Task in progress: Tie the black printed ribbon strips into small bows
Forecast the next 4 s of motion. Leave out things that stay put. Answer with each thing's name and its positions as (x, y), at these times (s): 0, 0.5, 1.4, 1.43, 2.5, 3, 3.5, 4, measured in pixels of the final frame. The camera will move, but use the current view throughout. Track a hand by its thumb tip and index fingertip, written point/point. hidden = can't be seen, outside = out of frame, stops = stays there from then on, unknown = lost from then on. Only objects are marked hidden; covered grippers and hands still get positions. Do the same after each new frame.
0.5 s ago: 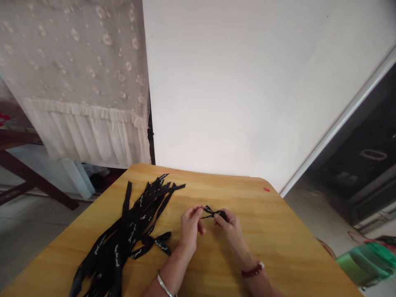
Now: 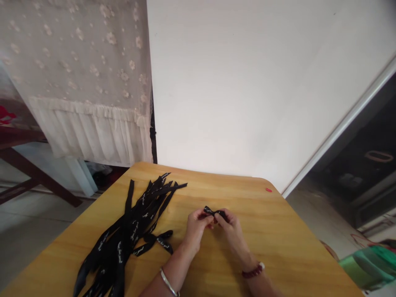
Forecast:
black printed ribbon bow: (213, 214) (211, 212) (208, 211) (208, 211) (205, 212) (211, 216) (209, 218) (211, 214)
left hand: (215, 216)/(214, 215) (213, 215)/(213, 214) (210, 211)/(207, 212) (210, 211)/(207, 212) (207, 211)/(204, 210) (215, 216)/(212, 217) (208, 208)/(209, 214) (214, 215)/(211, 215)

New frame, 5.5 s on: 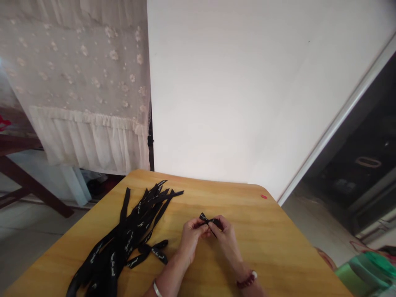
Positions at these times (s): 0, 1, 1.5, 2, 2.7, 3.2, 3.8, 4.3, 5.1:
black printed ribbon bow: (208, 222) (205, 221) (209, 223) (207, 225) (213, 225) (212, 230) (211, 222) (208, 224) (212, 222)
left hand: (210, 226)/(209, 224) (207, 221)/(205, 222) (211, 220)/(210, 223) (206, 214)/(206, 223) (216, 225)/(214, 225) (220, 229)/(222, 231) (211, 220)/(209, 220) (205, 215)/(208, 221) (213, 223)/(209, 220)
right hand: (209, 223)/(210, 225) (219, 216)/(216, 226) (213, 220)/(214, 231) (212, 221)/(213, 232) (221, 214)/(216, 223) (210, 221)/(212, 225) (214, 221)/(215, 228) stops

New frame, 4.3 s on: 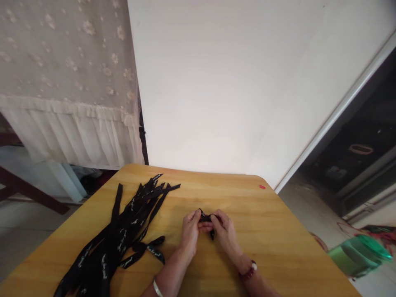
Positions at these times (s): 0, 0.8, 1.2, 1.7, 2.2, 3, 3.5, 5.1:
left hand: (202, 209)/(205, 215) (210, 217)/(206, 214) (210, 217)/(208, 217) (211, 218)/(209, 219) (212, 219)/(207, 217) (211, 218)/(207, 218) (209, 216)/(207, 216) (214, 220)/(211, 219)

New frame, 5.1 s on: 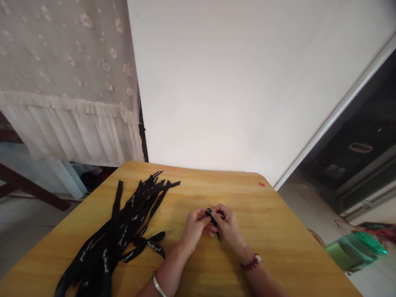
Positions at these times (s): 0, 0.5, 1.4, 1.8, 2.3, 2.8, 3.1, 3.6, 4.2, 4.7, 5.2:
black printed ribbon bow: (212, 215) (210, 212) (208, 212) (206, 210) (203, 210) (208, 214) stops
left hand: (214, 216)/(210, 216) (210, 212)/(207, 212) (210, 213)/(206, 213) (207, 210)/(205, 209) (205, 209)/(202, 209) (211, 214)/(206, 212) (209, 213)/(205, 212) (209, 213)/(205, 212) (206, 211)/(202, 211) stops

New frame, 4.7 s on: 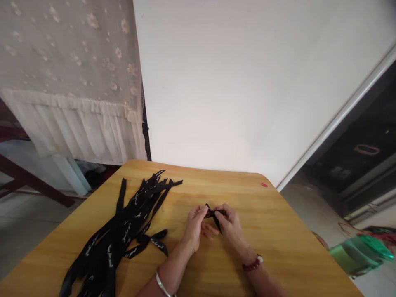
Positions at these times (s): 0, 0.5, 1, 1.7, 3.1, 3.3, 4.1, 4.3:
left hand: (208, 206)/(207, 212) (208, 207)/(206, 212) (214, 214)/(211, 215) (209, 209)/(206, 213) (214, 214)/(212, 214) (213, 213)/(210, 212) (205, 206)/(203, 205) (212, 214)/(210, 212)

